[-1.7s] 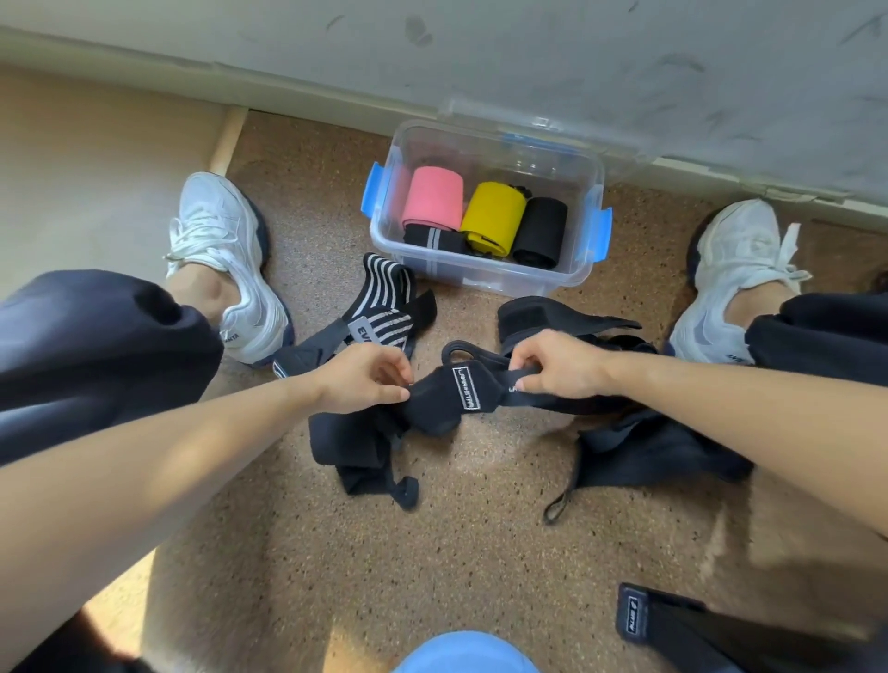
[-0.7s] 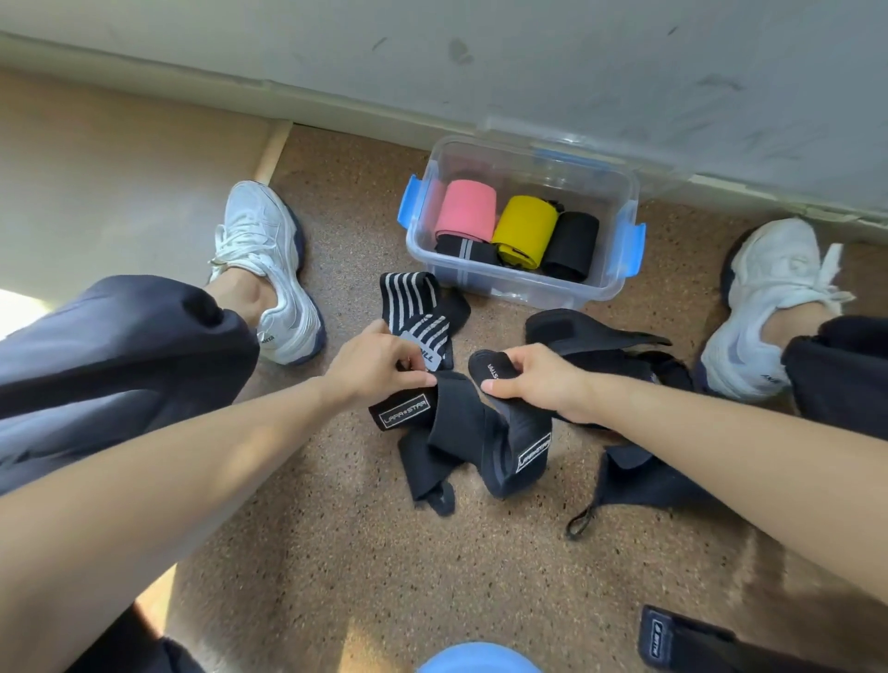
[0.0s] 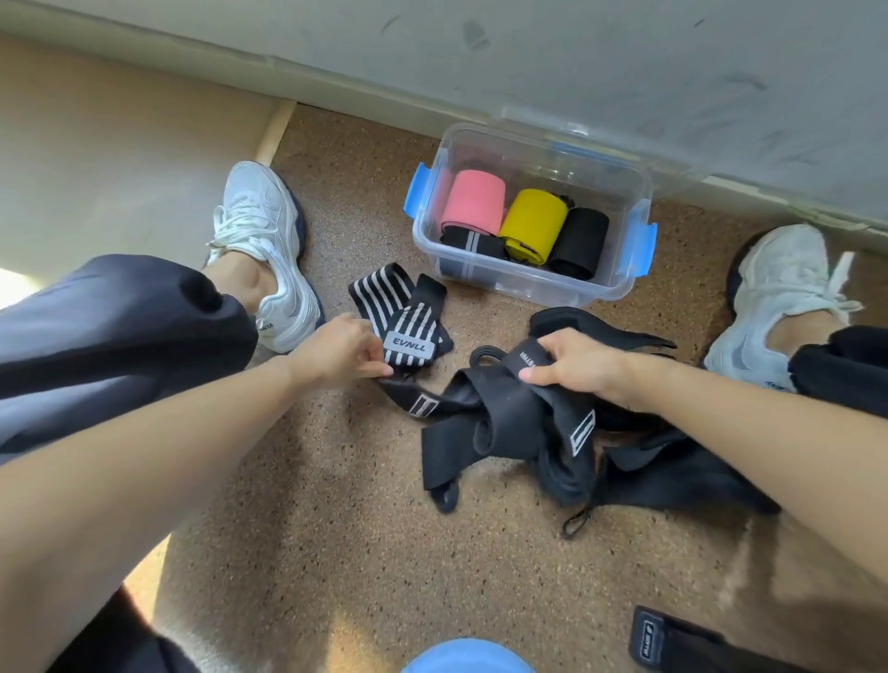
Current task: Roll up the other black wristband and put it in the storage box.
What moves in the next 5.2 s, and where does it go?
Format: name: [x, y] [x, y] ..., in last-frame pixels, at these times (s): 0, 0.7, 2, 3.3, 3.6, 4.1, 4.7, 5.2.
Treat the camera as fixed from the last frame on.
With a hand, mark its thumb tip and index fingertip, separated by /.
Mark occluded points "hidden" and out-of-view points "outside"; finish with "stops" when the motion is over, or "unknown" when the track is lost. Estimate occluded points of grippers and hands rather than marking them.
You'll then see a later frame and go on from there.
black wrist wrap with grey stripes: [566, 423] [605, 373] [543, 343] [746, 340] [748, 330] [735, 354] [676, 373] [777, 352]
black wrist wrap with grey stripes: [458, 413] [495, 364] [496, 296] [560, 295] [578, 293] [474, 311] [526, 384] [505, 338]
wristband with white stripes: [402, 319] [390, 410] stops
left hand: [393, 371]/[374, 369] [427, 320]/[420, 321] [495, 328]/[510, 304] [522, 270]/[458, 288] [520, 289]/[536, 285] [493, 257]/[521, 247] [582, 310]/[523, 328] [489, 289]/[515, 306]
right hand: [518, 376]/[517, 375] [572, 318]/[567, 315] [545, 267]/[529, 262] [726, 208]/[704, 202] [727, 201]/[732, 197] [682, 260]/[671, 258] [639, 327]/[643, 336] [708, 264]/[706, 284]

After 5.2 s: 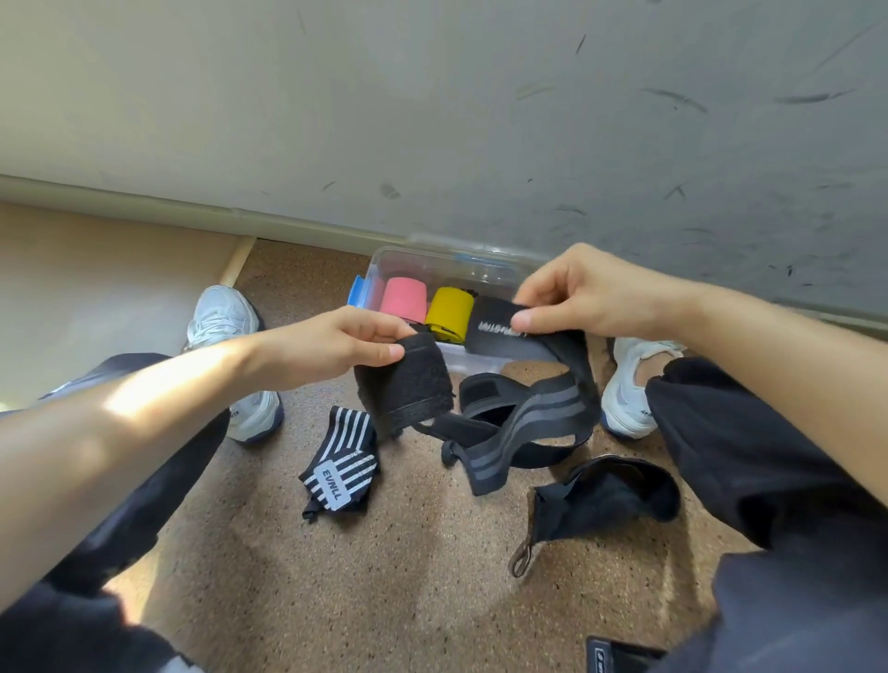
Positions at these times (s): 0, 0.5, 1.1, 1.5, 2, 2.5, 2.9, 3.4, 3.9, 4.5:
black wrist wrap with grey stripes: [562, 368] [514, 400] [491, 395] [480, 380] [475, 396] [481, 386] [491, 394] [483, 374] [532, 349] [651, 289]
black wrist wrap with grey stripes: [407, 382] [414, 400] [401, 387] [397, 380] [405, 404] [411, 403] [420, 396] [440, 365] [460, 328] [562, 248]
left hand: [398, 354]/[418, 364] [441, 374]/[449, 365] [430, 360]/[433, 351] [421, 361]/[424, 355] [452, 388]/[433, 378] [461, 406]/[438, 377] [421, 411]/[420, 386] [461, 319]/[459, 315] [481, 285]/[476, 287] [529, 220]/[538, 223]
right hand: [514, 322]/[518, 334] [463, 366]/[482, 371] [459, 365]/[462, 353] [471, 382]/[492, 355] [459, 378]/[463, 375] [462, 344]/[476, 366] [488, 354]/[503, 373] [475, 321]/[490, 320] [534, 274]/[525, 286] [662, 195]/[656, 213]

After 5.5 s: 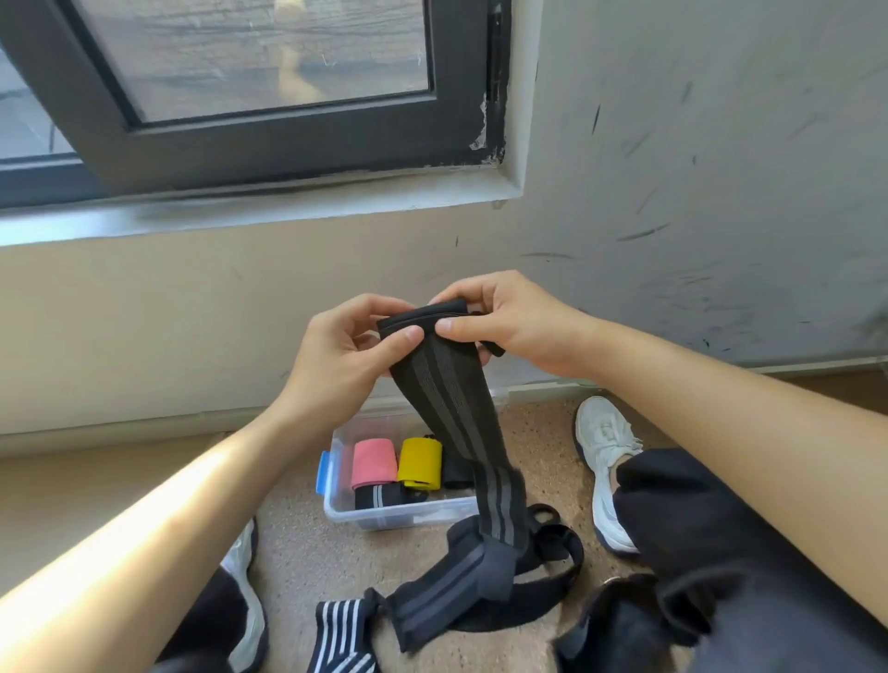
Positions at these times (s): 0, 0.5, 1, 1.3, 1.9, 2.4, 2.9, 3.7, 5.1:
black wrist wrap with grey stripes: [451, 395] [431, 393] [435, 396] [431, 397] [436, 394] [430, 394] [436, 394] [434, 389] [419, 392]
black wrist wrap with grey stripes: [437, 361] [419, 361] [425, 365] [421, 365] [427, 362] [420, 366] [428, 366] [428, 360] [417, 363]
left hand: [413, 331]/[416, 317] [397, 337]/[394, 333] [406, 345]/[410, 346] [405, 356]/[395, 348] [403, 335]/[416, 348] [409, 356]/[406, 339] [412, 330]/[424, 345] [415, 345]/[418, 334] [409, 342]/[415, 346]
right hand: [442, 325]/[429, 321] [418, 316]/[410, 334] [437, 349]/[417, 326] [426, 322]/[418, 338] [433, 348]/[424, 327] [424, 328]/[416, 350] [435, 353]/[429, 331] [434, 341]/[425, 335] [431, 364]/[424, 328]

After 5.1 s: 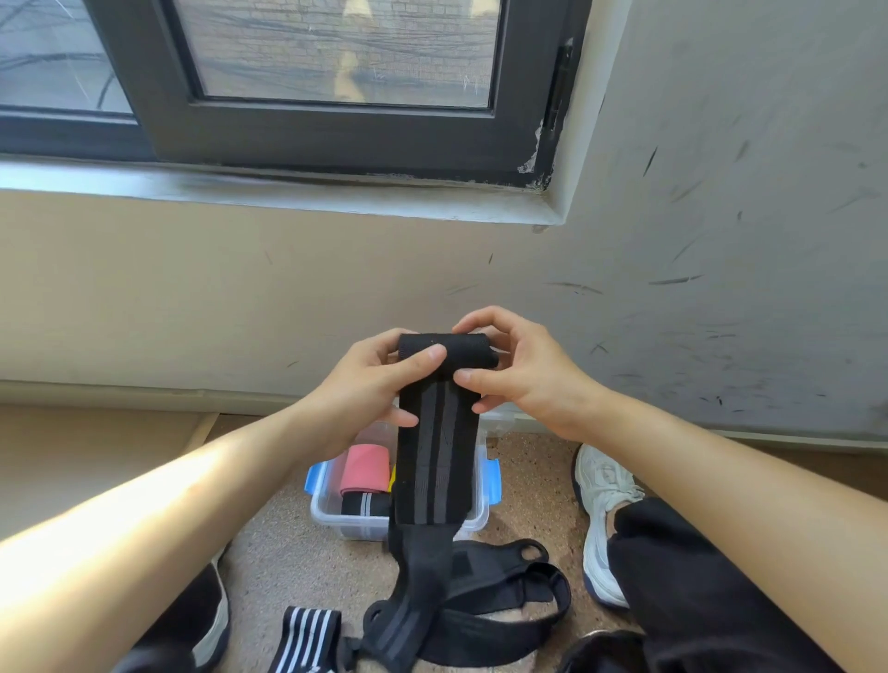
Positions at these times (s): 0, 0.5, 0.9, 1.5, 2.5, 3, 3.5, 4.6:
black wrist wrap with grey stripes: [440, 402] [441, 396] [447, 395] [445, 390] [442, 382] [442, 378] [447, 370] [450, 367]
left hand: [438, 349]/[442, 355] [437, 365]/[438, 327] [440, 342]/[443, 354] [449, 376]/[438, 327] [435, 374]/[434, 326] [432, 356]/[435, 341] [443, 389]/[438, 329] [445, 393]/[444, 336]
right hand: [457, 375]/[455, 337] [459, 346]/[445, 348] [459, 380]/[450, 334] [454, 345]/[438, 349] [455, 346]/[436, 351] [460, 379]/[450, 331] [460, 367]/[450, 349] [462, 364]/[451, 341]

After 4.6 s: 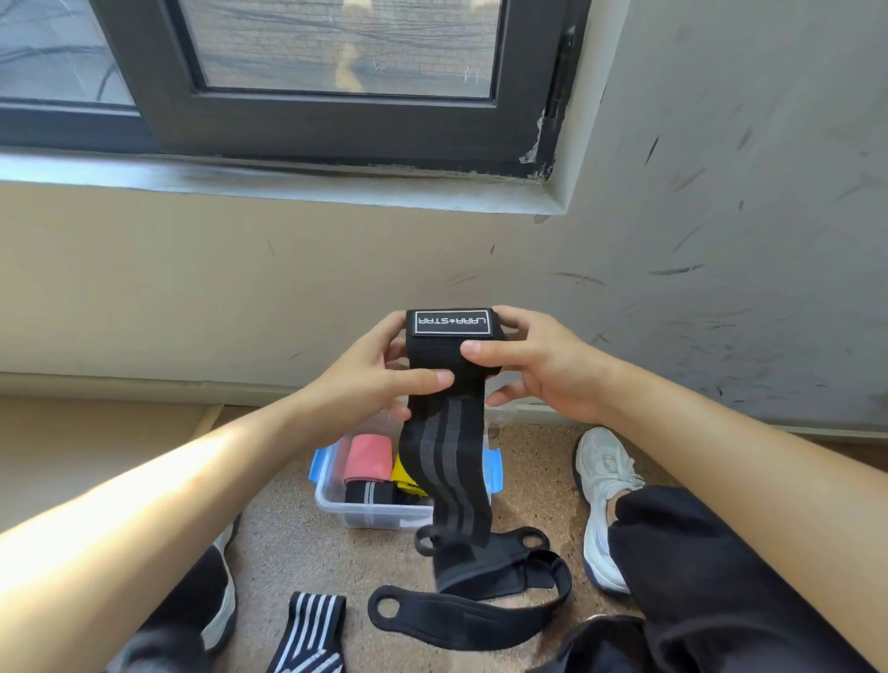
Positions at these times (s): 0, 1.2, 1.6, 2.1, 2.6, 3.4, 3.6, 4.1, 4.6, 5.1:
black wrist wrap with grey stripes: [452, 354] [451, 349] [443, 335] [448, 344] [441, 349] [446, 352] [444, 345] [453, 345] [450, 373] [410, 435]
black wrist wrap with grey stripes: [451, 368] [448, 363] [443, 349] [448, 358] [441, 360] [444, 359] [445, 352] [453, 349] [450, 373] [410, 435]
left hand: [448, 379]/[447, 324] [438, 332]/[446, 325] [430, 336]/[433, 308] [440, 346]/[447, 333] [438, 345]/[429, 322] [437, 344]/[439, 334] [436, 357]/[427, 321] [439, 336]/[449, 356] [428, 401]/[432, 337] [413, 447]/[415, 416]
right hand: [465, 351]/[454, 329] [466, 351]/[458, 322] [466, 341]/[443, 329] [466, 338]/[457, 319] [467, 325]/[446, 333] [465, 369]/[448, 320] [469, 328]/[445, 337] [468, 355]/[459, 313] [473, 364]/[447, 357] [426, 449]/[412, 415]

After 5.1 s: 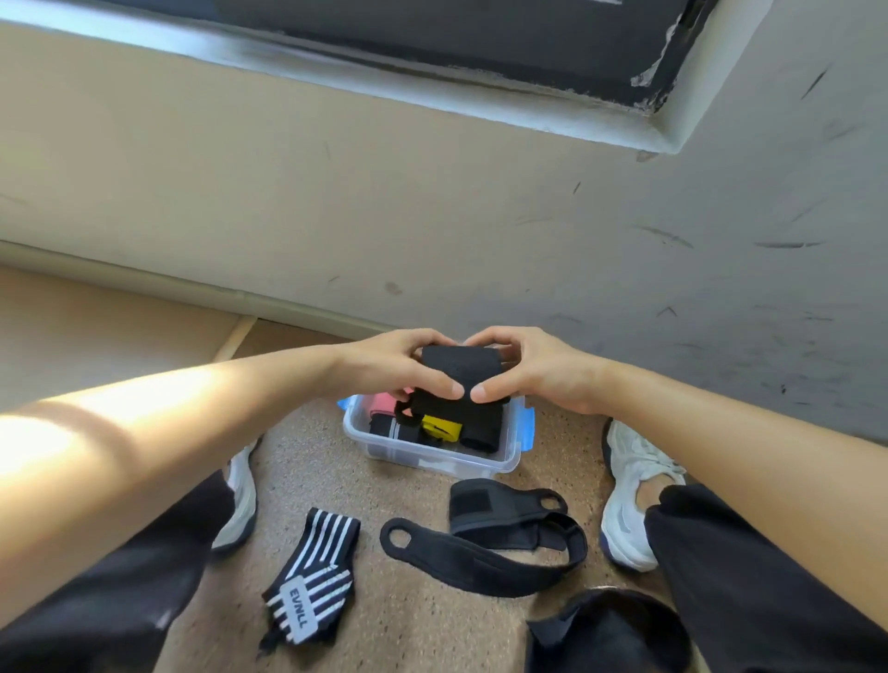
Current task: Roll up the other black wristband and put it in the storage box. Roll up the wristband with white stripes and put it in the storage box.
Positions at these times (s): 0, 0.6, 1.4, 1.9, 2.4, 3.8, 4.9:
black wrist wrap with grey stripes: [461, 377] [464, 416] [460, 443] stops
black wrist wrap with grey stripes: [461, 377] [464, 416] [460, 443] stops
black wrist brace with thumb hole: [481, 570] [481, 570] [481, 570] [481, 570] [481, 570] [458, 591] [358, 564]
black wrist wrap with thumb loop: [608, 636] [608, 636] [608, 636] [608, 636] [608, 636] [579, 656] [461, 642]
left hand: [463, 391]/[465, 358] [454, 433]/[461, 398] [459, 454]/[466, 425] [460, 449]/[467, 430] [461, 439]/[466, 436] [464, 560]/[466, 549] [351, 571]/[357, 560]
right hand: [475, 395]/[462, 357] [498, 466]/[508, 411] [499, 469]/[507, 414] [499, 469]/[506, 415] [506, 466]/[509, 432] [558, 610]/[556, 603] [404, 595]/[406, 554]

